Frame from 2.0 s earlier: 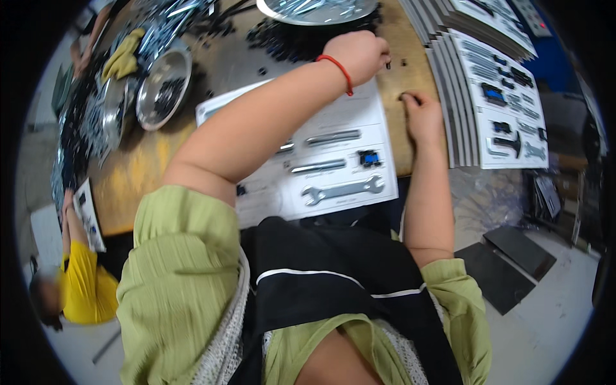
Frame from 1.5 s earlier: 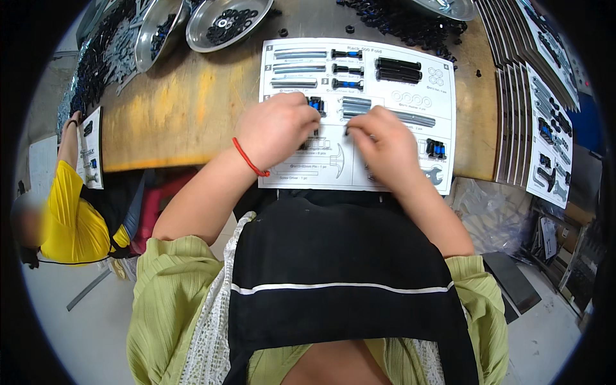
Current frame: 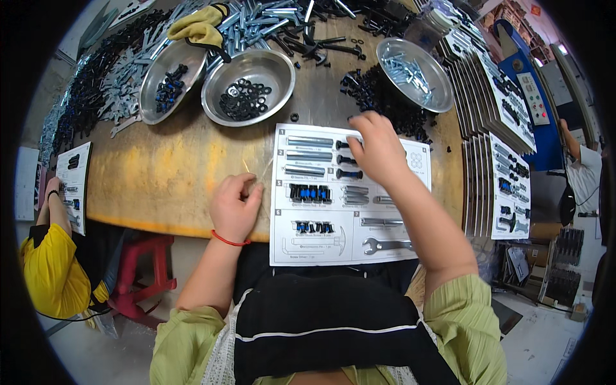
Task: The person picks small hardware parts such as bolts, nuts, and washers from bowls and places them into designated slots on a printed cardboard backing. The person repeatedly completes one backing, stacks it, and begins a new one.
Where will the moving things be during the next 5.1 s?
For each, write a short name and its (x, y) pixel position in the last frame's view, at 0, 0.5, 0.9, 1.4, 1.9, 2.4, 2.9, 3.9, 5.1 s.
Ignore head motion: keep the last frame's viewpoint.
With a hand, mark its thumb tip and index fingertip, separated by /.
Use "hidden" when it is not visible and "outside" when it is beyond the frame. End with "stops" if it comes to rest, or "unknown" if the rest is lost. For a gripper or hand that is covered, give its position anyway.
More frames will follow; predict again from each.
black T-handle tool: hidden (339, 45) (332, 84) (316, 240) (318, 239) stops
silver hex key: hidden hidden hidden hidden hidden hidden (416, 82) (299, 253) (298, 252)
left hand: (258, 187)/(253, 179) (262, 188)/(258, 187) (260, 186)/(256, 184) (298, 246)/(298, 239) (288, 246)/(284, 235) (264, 209)/(261, 209) (265, 207)/(260, 208) (248, 169)/(244, 167) (228, 131)/(228, 125)
right hand: (351, 139)/(354, 124) (343, 55)/(343, 51) (328, 93)/(334, 80) (332, 250)/(332, 241) (338, 244)/(341, 230) (402, 84)/(394, 78) (420, 89)/(419, 81) (323, 255)/(327, 251) (274, 90)/(267, 87)

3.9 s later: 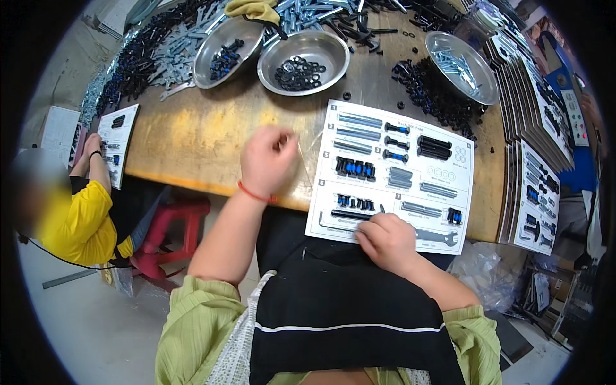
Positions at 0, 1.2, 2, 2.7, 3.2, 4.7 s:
black washers: hidden (284, 100) (404, 104) (438, 173) (432, 170) (444, 179)
left hand: (295, 139)/(292, 137) (278, 101)/(279, 98) (399, 111)/(395, 106) (427, 176)/(429, 166) (420, 172)/(418, 166) (408, 161)/(405, 145)
right hand: (359, 234)/(363, 229) (326, 69)/(319, 66) (410, 108)/(406, 101) (446, 177)/(446, 169) (432, 175)/(432, 168) (455, 179)/(455, 171)

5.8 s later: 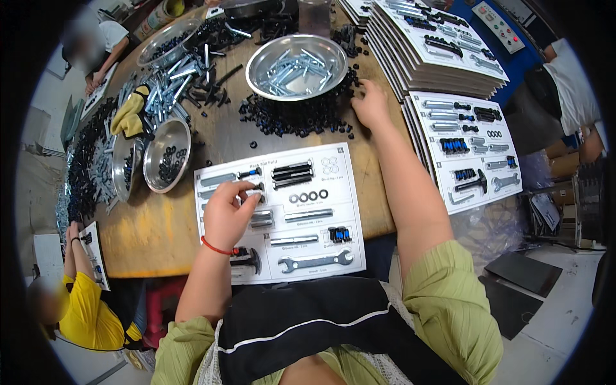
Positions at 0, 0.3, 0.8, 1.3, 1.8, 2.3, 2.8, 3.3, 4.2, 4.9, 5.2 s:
black nuts: hidden (349, 90) (360, 133) (371, 145) (372, 148) (374, 151) (377, 159) (375, 163) (315, 178) stops
left hand: (256, 200)/(251, 190) (238, 201)/(234, 193) (338, 169)/(334, 160) (359, 152)/(357, 141) (361, 156)/(362, 142) (358, 163)/(367, 143) (359, 166)/(363, 158) (360, 170)/(364, 157) (302, 180)/(297, 150) (218, 233)/(201, 220) (188, 213)/(197, 209)
right hand: (355, 103)/(360, 85) (350, 96)/(350, 84) (368, 154)/(366, 135) (378, 158)/(383, 148) (372, 158)/(378, 146) (384, 151)/(383, 150) (381, 170)/(378, 157) (380, 171)/(381, 159) (366, 172)/(371, 154) (372, 199)/(375, 179) (350, 220)/(360, 198)

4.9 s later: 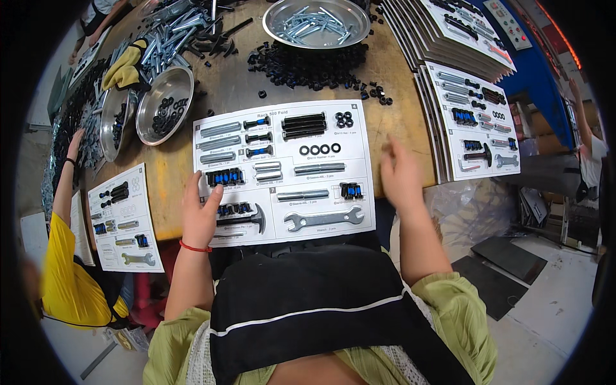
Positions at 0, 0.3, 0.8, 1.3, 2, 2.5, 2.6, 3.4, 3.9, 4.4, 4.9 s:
printed cardboard backing: (284, 171) (284, 170) (285, 172) (284, 174) (304, 162) (309, 161) (303, 162) (184, 197) stops
printed cardboard backing: (123, 219) (123, 219) (123, 219) (123, 219) (123, 219) (123, 219) (123, 219) (95, 237) (111, 223) (111, 224) (108, 230)
left hand: (216, 186)/(197, 172) (183, 164)/(193, 161) (193, 171)/(202, 166) (187, 159)/(201, 155) (232, 144)/(245, 140) (237, 148)/(247, 146) (228, 155)/(239, 154) (85, 234)/(82, 235) (82, 245)/(84, 245) (80, 247)/(83, 246) (85, 243)/(88, 240)
right hand: (384, 157)/(388, 139) (362, 176)/(372, 155) (380, 162)/(383, 141) (413, 163)/(421, 140) (455, 157)/(473, 144) (448, 147)/(462, 138) (443, 145)/(459, 136) (161, 196)/(159, 186) (170, 188)/(170, 182) (134, 203)/(136, 199) (113, 214)/(116, 204)

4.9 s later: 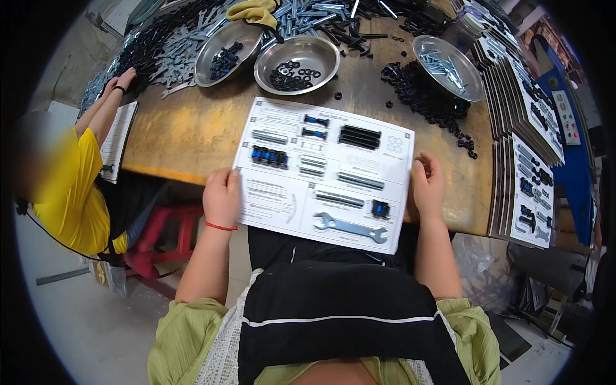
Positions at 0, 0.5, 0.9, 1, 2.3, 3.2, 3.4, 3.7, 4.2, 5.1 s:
printed cardboard backing: (325, 173) (390, 173) stops
silver metal spacer: hidden hidden hidden hidden hidden (293, 124) (298, 124) (331, 131) (351, 119) (360, 120)
left hand: (234, 171)/(233, 171) (321, 174)/(309, 180) (300, 118)/(290, 132) (303, 116)/(292, 130) (346, 140)/(354, 143) (292, 138)/(296, 150) (295, 139)/(299, 150) (323, 142)/(316, 153) (303, 120)/(304, 123) (239, 65)/(236, 56)
right hand: (416, 163)/(420, 154) (459, 167)/(465, 161) (361, 52)/(365, 43) (346, 42)/(350, 35) (341, 121)/(340, 123) (362, 133)/(363, 126) (359, 133)/(359, 129) (351, 133)/(348, 119) (366, 123)/(367, 119) (424, 167)/(426, 157)

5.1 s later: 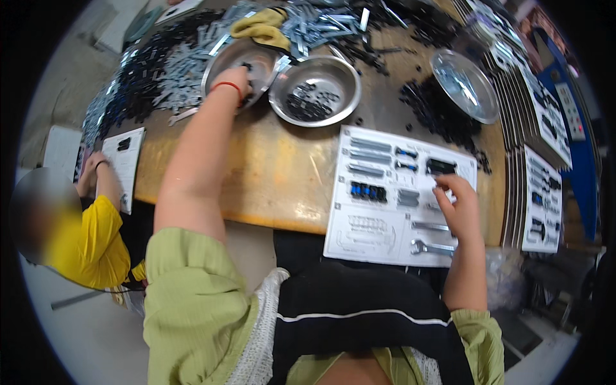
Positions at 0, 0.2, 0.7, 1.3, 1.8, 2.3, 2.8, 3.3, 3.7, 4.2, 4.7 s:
black bolt with blue band: hidden hidden (236, 72) (413, 159) (404, 169) (399, 177) stops
left hand: (244, 89)/(241, 79) (239, 89)/(238, 83) (238, 66)/(233, 67) (414, 165)/(412, 167) (397, 175)/(396, 166) (389, 181)/(388, 173) (393, 163)/(390, 152) (401, 109)/(393, 101) (404, 118)/(400, 115) (404, 122)/(405, 122) (376, 162)/(374, 159)
right hand: (437, 191)/(438, 181) (437, 191)/(439, 182) (440, 185)/(440, 176) (420, 163)/(418, 159) (416, 177)/(417, 172) (410, 181)/(410, 178) (413, 172)/(413, 165) (419, 122)/(418, 119) (437, 130)/(434, 125) (415, 128)/(417, 126) (412, 180)/(413, 171)

